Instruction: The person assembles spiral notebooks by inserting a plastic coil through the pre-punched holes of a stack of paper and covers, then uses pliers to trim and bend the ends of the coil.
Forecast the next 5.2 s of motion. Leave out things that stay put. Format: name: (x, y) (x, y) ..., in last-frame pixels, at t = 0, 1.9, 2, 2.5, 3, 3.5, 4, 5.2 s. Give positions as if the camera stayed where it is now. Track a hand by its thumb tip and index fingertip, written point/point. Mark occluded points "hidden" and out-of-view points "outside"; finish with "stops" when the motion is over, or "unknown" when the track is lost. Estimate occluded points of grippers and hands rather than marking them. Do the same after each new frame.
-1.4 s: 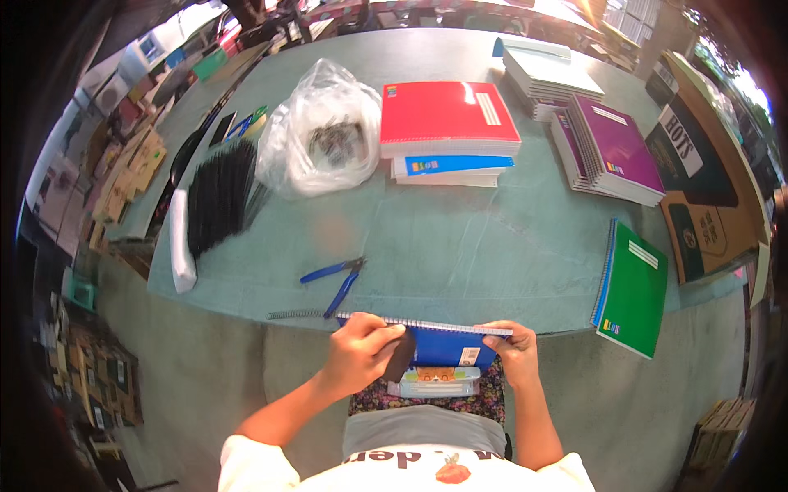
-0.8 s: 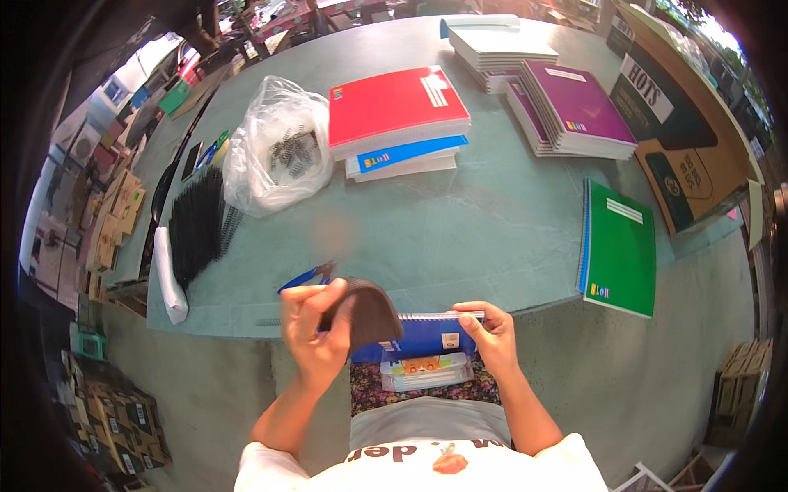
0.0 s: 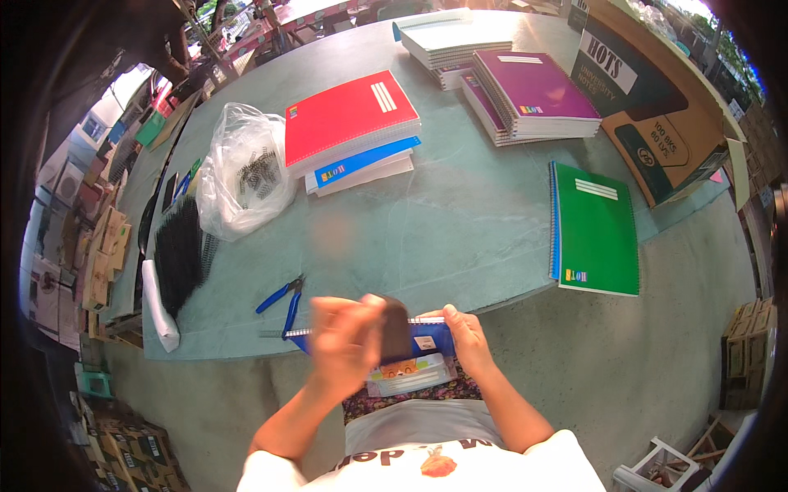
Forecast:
blue spiral notebook: (416, 339) (359, 344) (375, 339) (368, 345) (372, 344) (372, 345) (369, 340) (595, 220)
dark brown rounded pad: (389, 328) (333, 272) stops
blue-handled pliers: (287, 298) (295, 294) (284, 297) (295, 357) (297, 359) (300, 361) (252, 331) (264, 284)
black spiral coil: (351, 328) (350, 320) (373, 311) (370, 310) (379, 310) (382, 313) (378, 316) (554, 212)
left hand: (377, 319)/(378, 307) (286, 314)/(283, 281) (279, 312)/(275, 289) (308, 371)/(312, 363) (312, 367)/(311, 359) (318, 368)/(316, 358) (267, 335)/(262, 318) (281, 287)/(269, 280)
right hand: (448, 306)/(419, 322) (374, 320)/(370, 286) (320, 343)/(314, 319) (305, 333)/(289, 321) (313, 336)/(306, 324) (310, 330)/(306, 314) (359, 353)/(353, 328) (316, 166)/(297, 158)

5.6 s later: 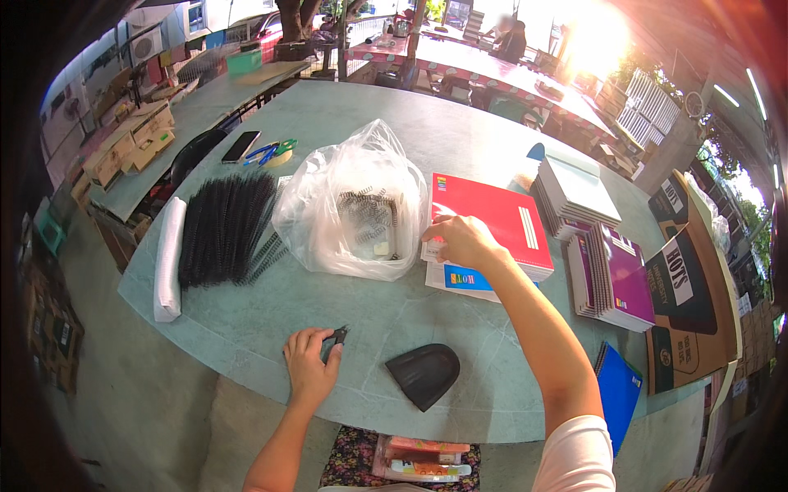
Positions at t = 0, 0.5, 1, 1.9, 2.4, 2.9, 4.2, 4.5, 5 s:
blue-handled pliers: (332, 342) (330, 342) (330, 344) (320, 368) stops
white notebook: hidden hidden hidden (511, 372) (428, 442) (427, 434) (444, 455) stops
red notebook: (490, 221) (487, 220) (487, 220) (549, 304) (434, 428) (430, 412) (441, 438) stops
left hand: (336, 351)/(327, 336) (336, 351)/(328, 338) (335, 351)/(327, 340) (453, 390)/(439, 346) (385, 442)/(376, 418) (289, 278)/(282, 276) (95, 341)/(106, 335) (367, 445)/(360, 436) (368, 444)/(358, 439)
right hand: (442, 263)/(425, 240) (440, 260)/(422, 249) (446, 255)/(427, 240) (544, 408)/(556, 375) (469, 458)/(472, 446) (507, 407)/(503, 407) (400, 457)/(385, 443) (397, 460)/(383, 447) (391, 463)/(379, 450)

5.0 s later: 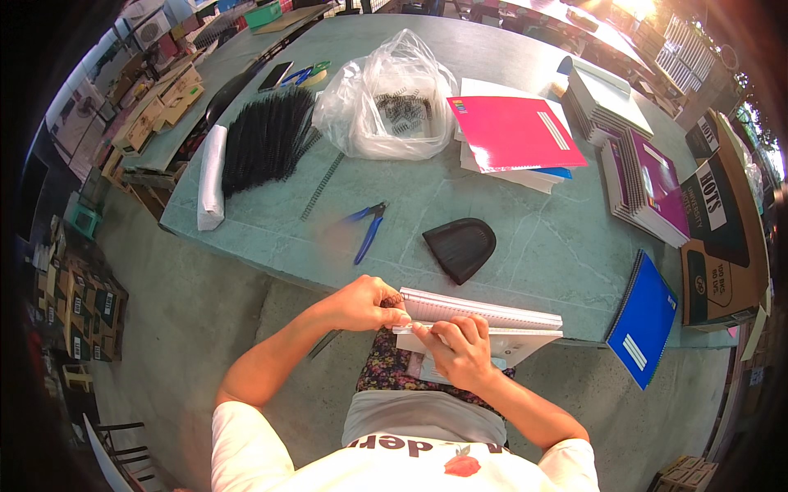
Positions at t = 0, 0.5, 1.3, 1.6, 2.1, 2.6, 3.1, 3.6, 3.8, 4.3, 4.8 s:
dark brown rounded pad: (461, 247) (461, 247) (461, 247) (461, 247) (461, 247) (461, 247) (461, 247) (461, 247) (461, 247) (461, 247) (409, 254)
white notebook: (483, 346) (481, 345) (477, 339) stops
yellow notebook: hidden hidden (409, 307) (483, 308) stops
black spiral coil: (332, 336) (390, 300) (325, 357) (343, 361) (378, 318) (382, 316) (366, 314) (339, 317) (344, 317) (366, 304) (355, 296)
left hand: (406, 323)/(397, 321) (406, 322)/(397, 318) (350, 315)/(350, 313) (397, 340)/(389, 315) (396, 318)/(398, 301) (394, 309)/(394, 321) (393, 297)/(390, 306) (400, 309)/(394, 300) (389, 318)/(389, 304) (392, 310)/(394, 294) (407, 257)/(395, 201)
right hand: (428, 348)/(416, 328) (433, 343)/(413, 328) (429, 335)/(422, 316) (419, 322)/(421, 306) (416, 307)/(408, 297) (416, 311)/(411, 303) (410, 316)/(409, 307) (412, 317)/(416, 308) (406, 318)/(411, 307) (409, 312)/(418, 301) (463, 325)/(473, 318)

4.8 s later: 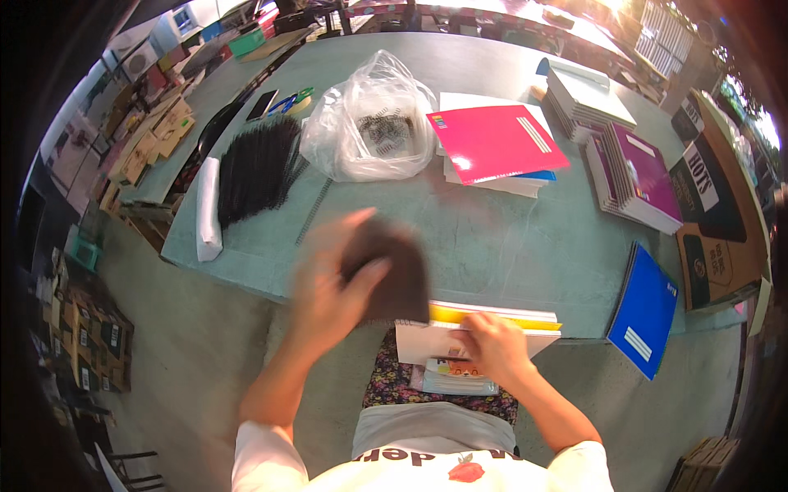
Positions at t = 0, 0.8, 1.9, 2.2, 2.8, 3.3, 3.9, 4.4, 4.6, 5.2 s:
dark brown rounded pad: (388, 273) (373, 328) (437, 350) (451, 360) (464, 325) (480, 320) (464, 249) stops
white notebook: (468, 343) (458, 341) (479, 343) (490, 345) (512, 346) (529, 346) (491, 352) (486, 351) (481, 350) (475, 350)
black spiral coil: (334, 318) (322, 301) (419, 313) (443, 322) (515, 321) (533, 324) (503, 336) (502, 337) (496, 337) (476, 335)
left hand: (387, 276)/(369, 223) (360, 328)/(356, 309) (423, 340)/(440, 329) (441, 355)/(456, 343) (459, 325)/(471, 309) (488, 337)/(505, 324) (465, 234)/(468, 214) (523, 360)/(529, 344) (522, 364)/(528, 350) (489, 281)/(477, 243)
right hand: (455, 336)/(464, 328) (454, 335)/(456, 331) (506, 355)/(506, 341) (507, 353)/(506, 340) (514, 346)/(506, 338) (536, 331)/(512, 335) (498, 344)/(495, 334) (507, 354)/(499, 349) (510, 357)/(502, 354) (527, 358)/(525, 339)

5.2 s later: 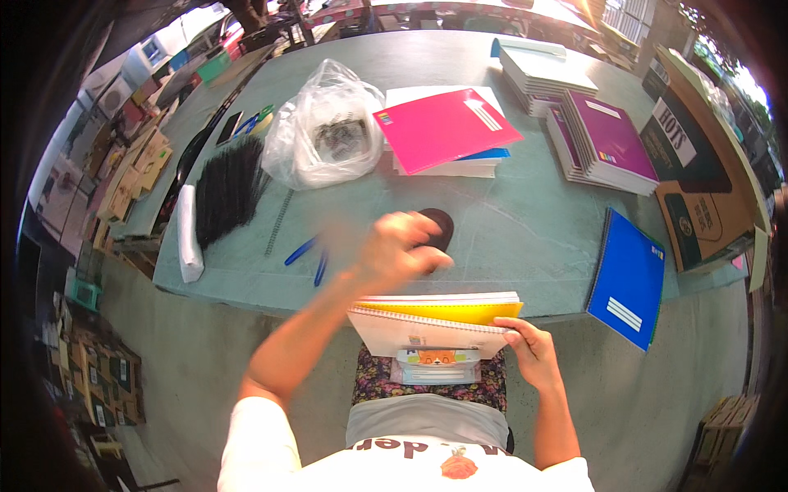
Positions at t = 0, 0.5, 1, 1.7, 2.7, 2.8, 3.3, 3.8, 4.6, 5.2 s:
blue-handled pliers: (313, 253) (289, 284) (328, 340) (326, 358) (306, 217) (327, 238) (311, 257) stops
white notebook: (428, 335) (410, 334) (425, 329) (437, 326) (492, 270) (614, 245) (634, 254) stops
yellow notebook: (437, 312) (437, 312) (437, 312) (437, 312) (437, 312) (437, 312) (437, 312) (436, 323) (437, 339) (437, 338)
black spiral coil: (425, 320) (396, 320) (408, 311) (425, 314) (573, 257) (683, 276) (662, 279) stops
black spiral coil: (278, 223) (278, 223) (278, 223) (278, 223) (278, 223) (278, 223) (273, 227) (214, 235) (324, 339) (311, 362)
left hand: (445, 266)/(432, 231) (300, 295)/(299, 282) (337, 353)/(347, 338) (343, 348)/(372, 350) (317, 227)/(310, 221) (330, 250)/(318, 236) (264, 250)/(254, 246) (201, 241)/(204, 242) (368, 334)/(365, 329) (370, 327)/(367, 329)
right hand: (502, 341)/(496, 321) (460, 339)/(447, 320) (356, 313)/(343, 303) (361, 322)/(363, 309) (548, 295)/(555, 278) (672, 260)/(677, 251) (648, 312)/(645, 307) (381, 316)/(375, 294) (398, 351)/(378, 335) (392, 348)/(382, 338)

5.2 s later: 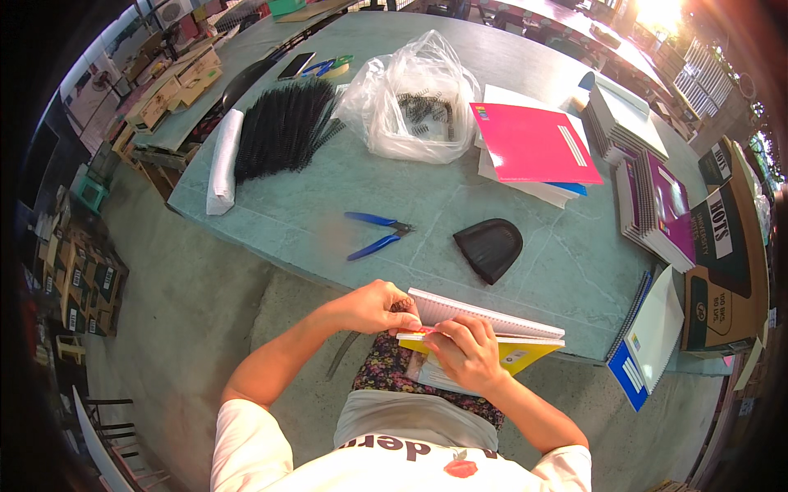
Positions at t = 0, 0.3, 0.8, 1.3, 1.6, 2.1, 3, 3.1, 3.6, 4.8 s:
dark brown rounded pad: (489, 248) (489, 248) (489, 248) (489, 248) (489, 248) (489, 248) (489, 248) (489, 248) (489, 248) (410, 316)
yellow notebook: (485, 352) (483, 352) (483, 350) (481, 346) (480, 345) (477, 348) (470, 349) (476, 349) (501, 351) (496, 344)
black spiral coil: (351, 344) (374, 312) (376, 314) (363, 332) (375, 327) (377, 331) (366, 309) (371, 306) (383, 315) (413, 308)
left hand: (418, 321)/(411, 322) (396, 314)/(392, 310) (393, 312)/(398, 304) (390, 321)/(390, 299) (398, 322)/(396, 315) (397, 311)/(396, 330) (381, 315)/(384, 305) (385, 307)/(385, 300) (455, 230)/(450, 205) (379, 305)/(394, 288)
right hand: (434, 348)/(430, 337) (430, 347)/(424, 330) (431, 338)/(428, 311) (413, 324)/(428, 319) (405, 320)/(423, 315) (413, 321)/(414, 311) (410, 320)/(417, 307) (410, 320)/(417, 308) (410, 311)/(416, 303) (461, 329)/(467, 324)

